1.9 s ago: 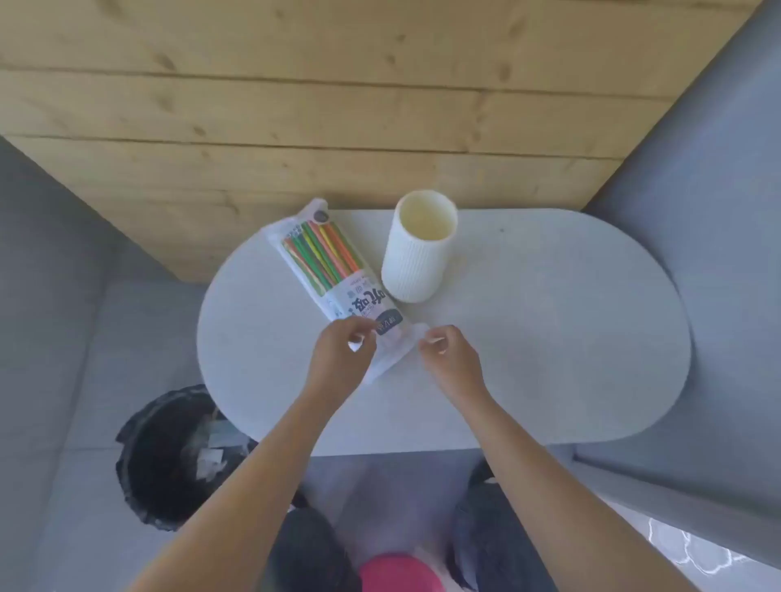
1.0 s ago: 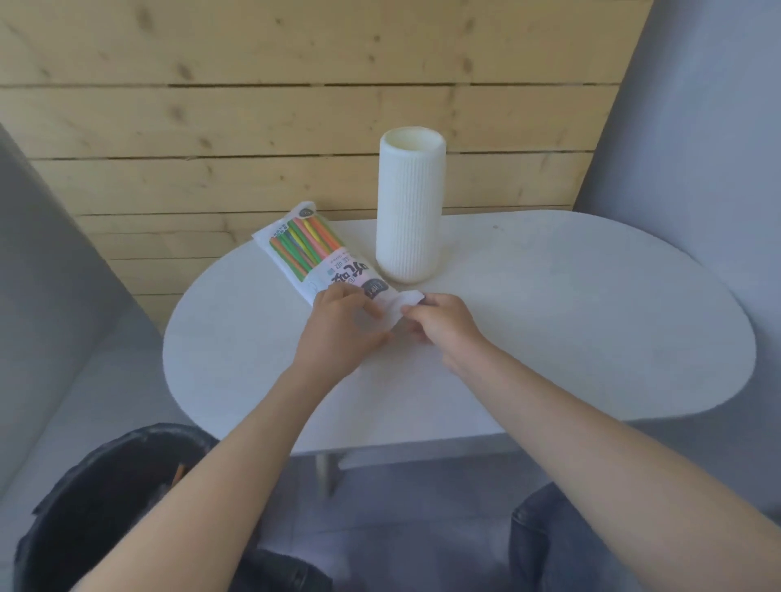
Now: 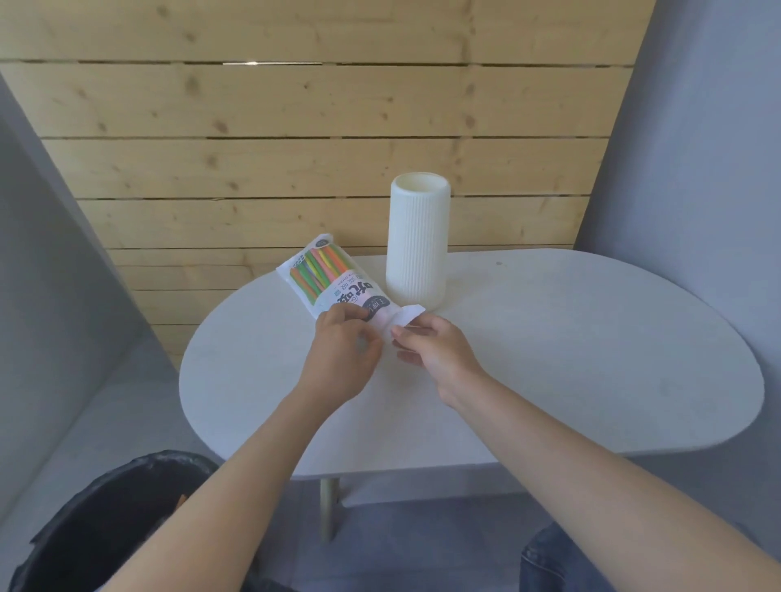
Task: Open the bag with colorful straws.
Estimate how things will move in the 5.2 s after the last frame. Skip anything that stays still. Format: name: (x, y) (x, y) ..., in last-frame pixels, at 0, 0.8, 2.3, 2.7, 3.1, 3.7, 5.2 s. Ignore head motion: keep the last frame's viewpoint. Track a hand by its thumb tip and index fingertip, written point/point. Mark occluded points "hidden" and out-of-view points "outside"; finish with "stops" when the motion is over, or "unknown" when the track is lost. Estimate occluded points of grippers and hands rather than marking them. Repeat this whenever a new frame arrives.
plastic bag of colorful straws: (344, 287) (349, 282) (351, 268) (354, 275) (350, 276) (364, 298) (273, 276)
left hand: (376, 335)/(372, 334) (377, 317)/(376, 321) (352, 286)/(356, 295) (362, 285)/(367, 292) (376, 286)/(375, 287) (396, 382)/(398, 256) (308, 247)/(331, 259)
right hand: (392, 328)/(395, 324) (383, 320)/(386, 329) (387, 308)/(394, 314) (400, 285)/(383, 274) (406, 281)/(387, 277) (435, 261)/(421, 274) (398, 287)/(383, 290)

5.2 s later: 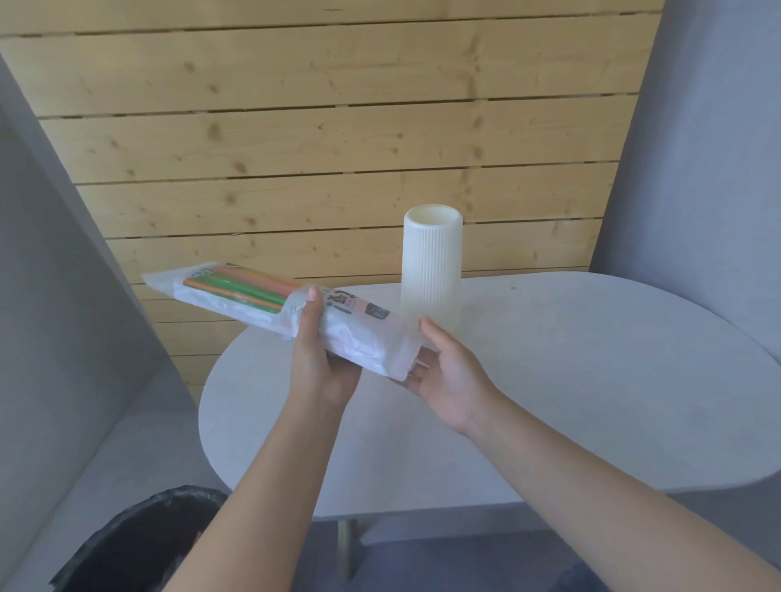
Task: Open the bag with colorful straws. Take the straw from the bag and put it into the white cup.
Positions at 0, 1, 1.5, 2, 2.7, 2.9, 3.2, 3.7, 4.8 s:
plastic bag of colorful straws: (290, 312) (266, 299) (292, 328) (290, 340) (290, 339) (290, 340) (292, 342) (286, 338) (277, 315)
bunch of pink, yellow and green straws: hidden hidden (423, 319) (429, 304) (434, 298) (439, 295) (451, 298) (494, 270) (543, 19)
left hand: (324, 283)/(347, 294) (308, 276)/(327, 285) (337, 295)/(348, 304) (342, 309)/(341, 308) (343, 307)/(346, 304) (348, 313)/(350, 308) (353, 316)/(354, 310) (351, 309)/(353, 306) (335, 292)/(334, 292)
right hand: (414, 320)/(399, 322) (421, 321)/(404, 351) (436, 301)/(425, 304) (462, 285)/(450, 279) (462, 270)/(438, 271) (487, 265)/(456, 270) (474, 259)/(460, 270) (547, 210)/(542, 242) outside

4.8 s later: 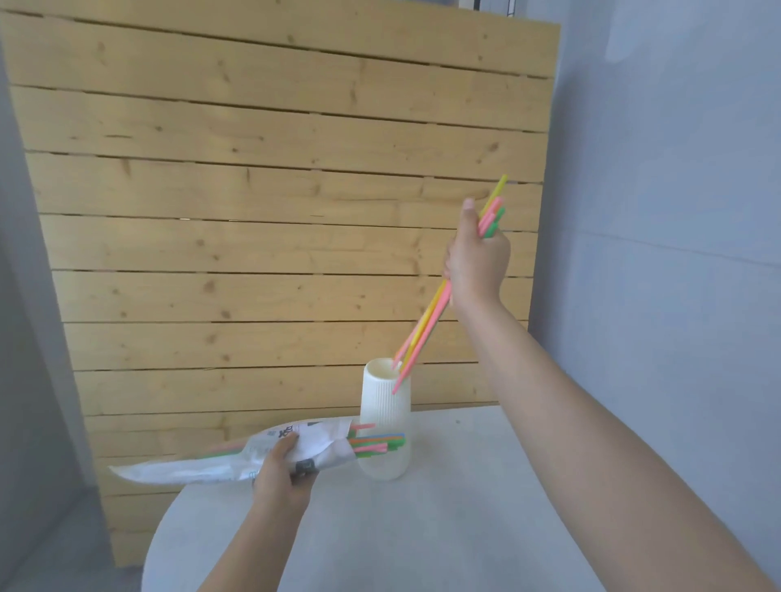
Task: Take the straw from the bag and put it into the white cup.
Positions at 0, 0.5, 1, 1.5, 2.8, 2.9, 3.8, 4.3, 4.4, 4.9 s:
plastic bag of colorful straws: (244, 458) (257, 445) (261, 445) (260, 447) (254, 448) (250, 452) (256, 453) (257, 457) (255, 457) (243, 459)
bunch of pink, yellow and green straws: (448, 286) (406, 297) (397, 337) (392, 361) stops
bunch of blue, orange, green and other straws: hidden hidden hidden hidden (388, 437) (388, 435) (401, 424) (418, 396) (417, 384) (426, 361)
left hand: (301, 433)/(299, 433) (314, 426)/(315, 424) (314, 426)/(316, 424) (314, 427)/(313, 424) (313, 426)/(318, 421) (309, 428)/(315, 424) (314, 431)/(318, 427) (313, 431)/(317, 426) (309, 429)/(315, 421) (301, 430)/(306, 423)
right hand: (467, 200)/(466, 243) (417, 225)/(421, 266) (394, 294)/(386, 325) (382, 340)/(389, 338) (400, 412)/(401, 429) (397, 414)/(397, 421) (430, 387)/(404, 401) (465, 338)/(461, 372) (456, 324)/(457, 359) (472, 291)/(473, 323)

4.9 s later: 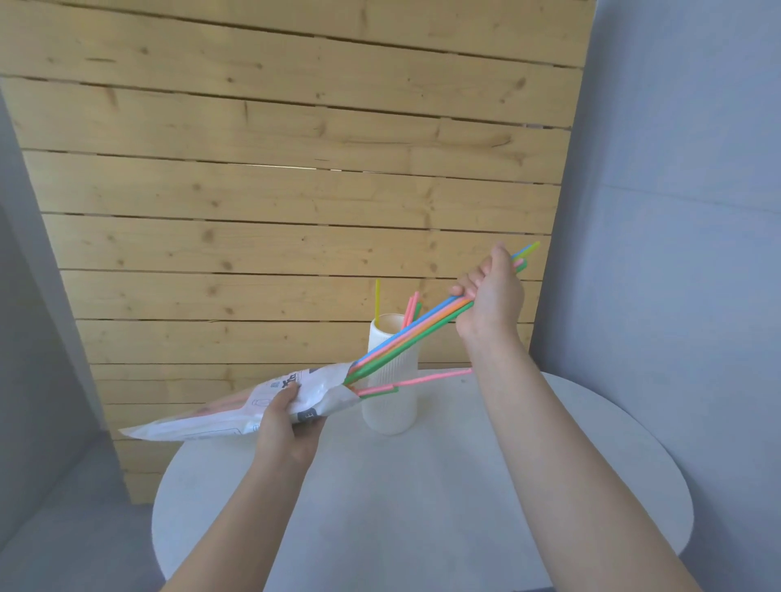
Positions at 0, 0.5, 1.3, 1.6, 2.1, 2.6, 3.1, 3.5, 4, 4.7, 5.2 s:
plastic bag of colorful straws: (246, 409) (243, 412) (250, 410) (250, 408) (249, 408) (239, 408) (251, 398) (245, 387) (245, 397) (253, 405) (248, 405)
bunch of blue, orange, green and other straws: (437, 316) (473, 246) (423, 276) (405, 304) (398, 317) (404, 316) (404, 316) (404, 316) (404, 316) (404, 316) hidden
small bunch of pink, yellow and green straws: hidden hidden hidden hidden hidden hidden (385, 399) (383, 410) (394, 398) (420, 374) (457, 275)
right hand: (492, 242)/(492, 276) (526, 161)/(523, 200) (429, 199)/(429, 238) (397, 250)/(391, 278) (400, 281)/(394, 277) (446, 351)/(436, 345) (403, 367)/(396, 364) (397, 386)/(391, 409) (411, 364)/(406, 387) (447, 338)/(423, 348) (510, 195)/(487, 217)

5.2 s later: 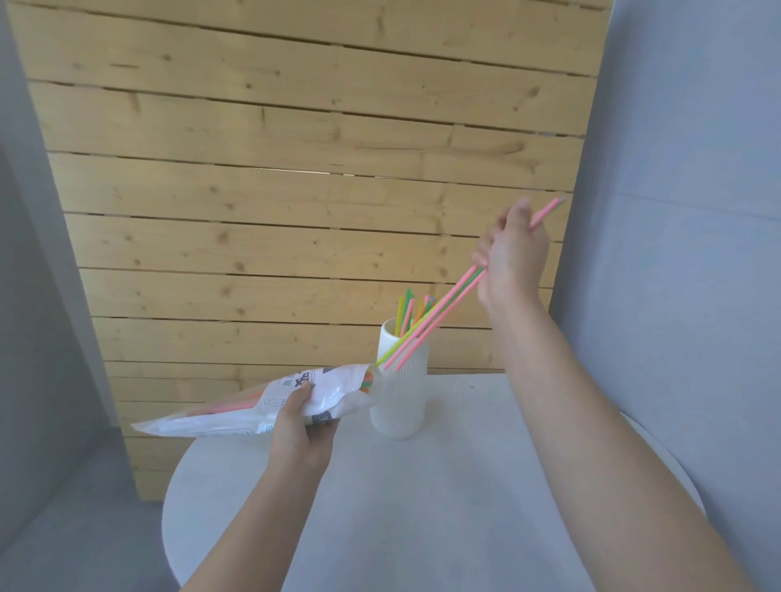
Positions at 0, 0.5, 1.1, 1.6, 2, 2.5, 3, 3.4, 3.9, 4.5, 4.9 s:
plastic bag of colorful straws: (260, 405) (260, 405) (264, 403) (263, 399) (266, 398) (262, 347) (268, 354) (272, 378) (287, 388) (282, 392) (276, 385)
small bunch of pink, yellow and green straws: (470, 281) (454, 246) (434, 261) (416, 289) (398, 318) hidden hidden hidden hidden hidden hidden
bunch of orange, yellow and green straws: hidden hidden hidden hidden hidden hidden (407, 404) (417, 380) (425, 375) (449, 347) (437, 355)
left hand: (319, 382)/(325, 376) (316, 382)/(323, 375) (320, 381)/(324, 376) (318, 378)/(324, 371) (321, 377)/(326, 370) (327, 349)/(331, 342) (324, 356)/(323, 343) (326, 366)/(327, 353) (338, 370)/(337, 358) (331, 370)/(330, 359) (330, 373)/(325, 364)
right hand: (524, 202)/(501, 223) (505, 168)/(481, 187) (452, 178)/(436, 194) (418, 227)/(406, 242) (405, 271)/(399, 260) (420, 364)/(413, 359) (417, 381)/(391, 381) (442, 359)/(422, 360) (442, 343)/(426, 346) (539, 299)/(516, 314) (469, 310)/(464, 316)

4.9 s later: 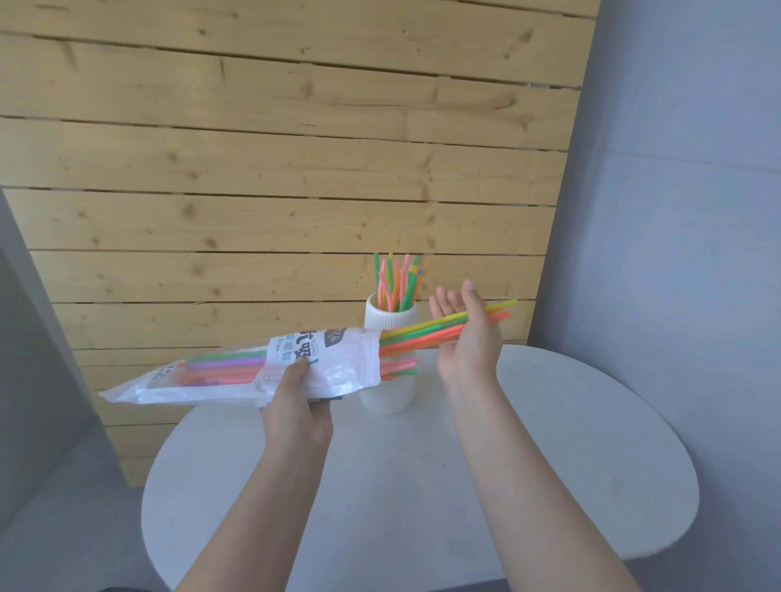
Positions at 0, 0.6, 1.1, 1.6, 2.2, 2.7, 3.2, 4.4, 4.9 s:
plastic bag of colorful straws: (254, 370) (251, 376) (242, 388) (246, 390) (241, 385) stops
bunch of orange, yellow and green straws: (427, 331) (444, 314) (478, 234) (480, 189) (435, 180) (438, 193) (412, 200) (399, 259) (392, 284)
left hand: (312, 354)/(307, 345) (305, 356)/(302, 342) (297, 361)/(298, 352) stops
right hand: (460, 281)/(454, 288) (479, 266)/(461, 273) (526, 150)/(513, 179) (517, 96)/(506, 131) (444, 86)/(443, 127) (443, 109)/(440, 140) (406, 123)/(410, 143) (384, 221)/(389, 243) (380, 246)/(387, 246)

